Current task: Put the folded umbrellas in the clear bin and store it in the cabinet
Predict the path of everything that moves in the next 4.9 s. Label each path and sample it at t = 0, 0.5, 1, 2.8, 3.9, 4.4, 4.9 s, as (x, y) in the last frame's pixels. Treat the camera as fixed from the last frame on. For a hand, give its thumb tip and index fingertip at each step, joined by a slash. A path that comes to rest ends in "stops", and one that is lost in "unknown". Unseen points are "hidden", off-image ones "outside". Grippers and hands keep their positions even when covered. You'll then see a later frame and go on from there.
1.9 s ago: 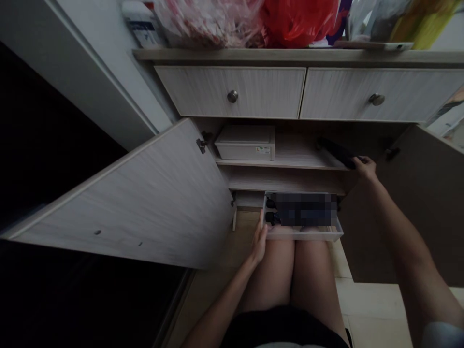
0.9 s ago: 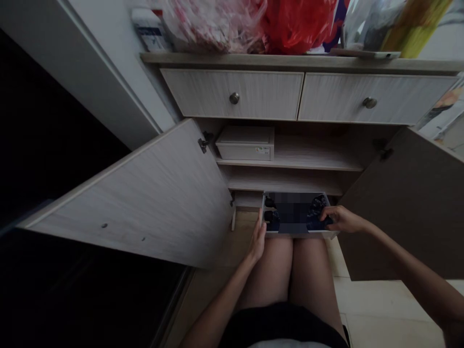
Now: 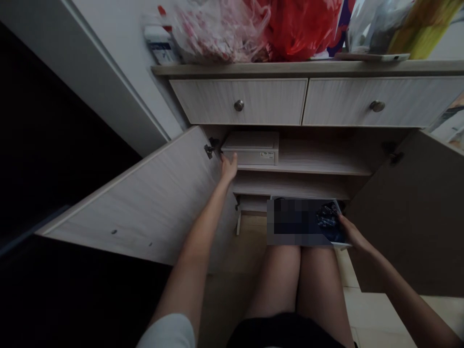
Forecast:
navy folded umbrella: (312, 229) (316, 229) (316, 228) (325, 163) hidden hidden hidden
clear plastic bin: (307, 222) (310, 222) (310, 222) (327, 165) hidden hidden hidden
white storage box shell: (251, 149) (259, 152) (267, 156) (276, 161) (296, 163) (301, 160) (300, 159)
right hand: (337, 214)/(330, 215) (340, 213)/(332, 214) (339, 212)/(332, 214) (345, 157)/(337, 159) unknown

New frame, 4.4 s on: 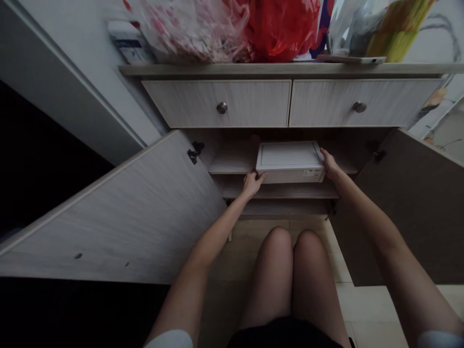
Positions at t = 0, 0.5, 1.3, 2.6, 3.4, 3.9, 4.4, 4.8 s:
white storage box shell: (290, 162) (289, 161) (289, 155) (288, 146) stops
light wood cabinet door: (136, 217) (136, 217) (136, 217) (136, 217) (136, 217) (136, 217) (171, 212) (224, 187)
light wood cabinet door: (407, 211) (407, 211) (407, 211) (407, 211) (407, 211) (407, 211) (399, 211) (363, 190)
left hand: (268, 173)/(261, 179) (270, 173)/(262, 166) (280, 178)/(272, 165) unknown

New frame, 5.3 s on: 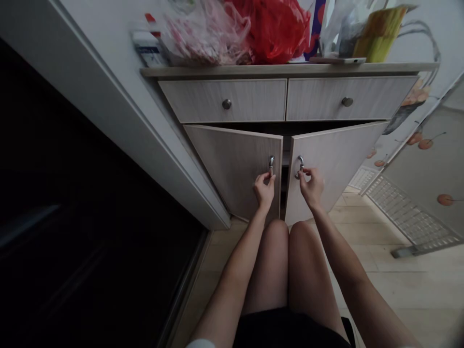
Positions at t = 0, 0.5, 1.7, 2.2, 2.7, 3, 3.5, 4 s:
left hand: (273, 175)/(272, 175) (278, 164)/(277, 164) (279, 159)/(277, 159) (280, 161)/(278, 159) (257, 171)/(259, 159) (261, 171)/(264, 162) (276, 160)/(276, 154) (277, 162)/(273, 160)
right hand: (301, 171)/(302, 172) (293, 158)/(294, 160) (291, 153)/(291, 156) (289, 153)/(292, 155) (316, 172)/(313, 150) (315, 176)/(310, 156) (301, 154)/(297, 153) (292, 159)/(290, 162)

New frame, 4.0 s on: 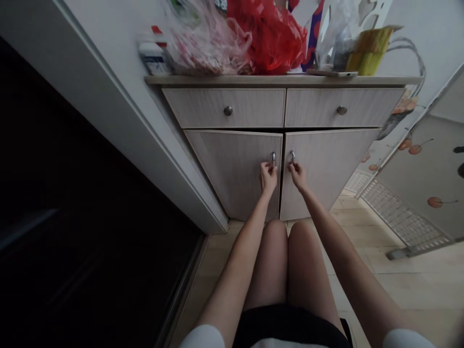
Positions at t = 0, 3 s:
light wood cabinet door: (239, 172) (154, 204)
light wood cabinet door: (326, 172) (379, 198)
left hand: (276, 166)/(272, 165) (264, 148)/(263, 143)
right hand: (290, 164)/(289, 166) (307, 141)/(300, 145)

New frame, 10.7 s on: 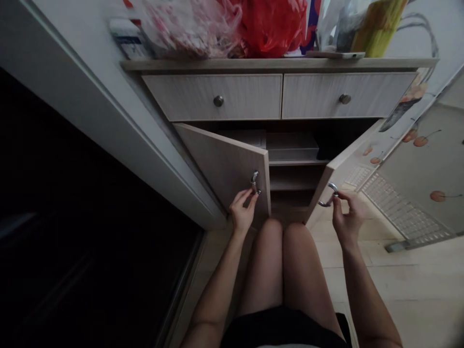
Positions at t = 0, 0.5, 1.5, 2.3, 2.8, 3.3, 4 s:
light wood cabinet door: (344, 172) (327, 165) stops
left hand: (255, 193)/(255, 190) (271, 170)/(270, 170) (274, 158)/(273, 157) (275, 157)/(274, 157) (275, 157)/(274, 157) (250, 147)/(261, 169) (275, 148)/(274, 153)
right hand: (336, 197)/(335, 195) (294, 160)/(294, 162) (289, 148)/(289, 150) (289, 148)/(288, 149) (287, 148)/(288, 148) (305, 147)/(303, 167) (285, 146)/(284, 148)

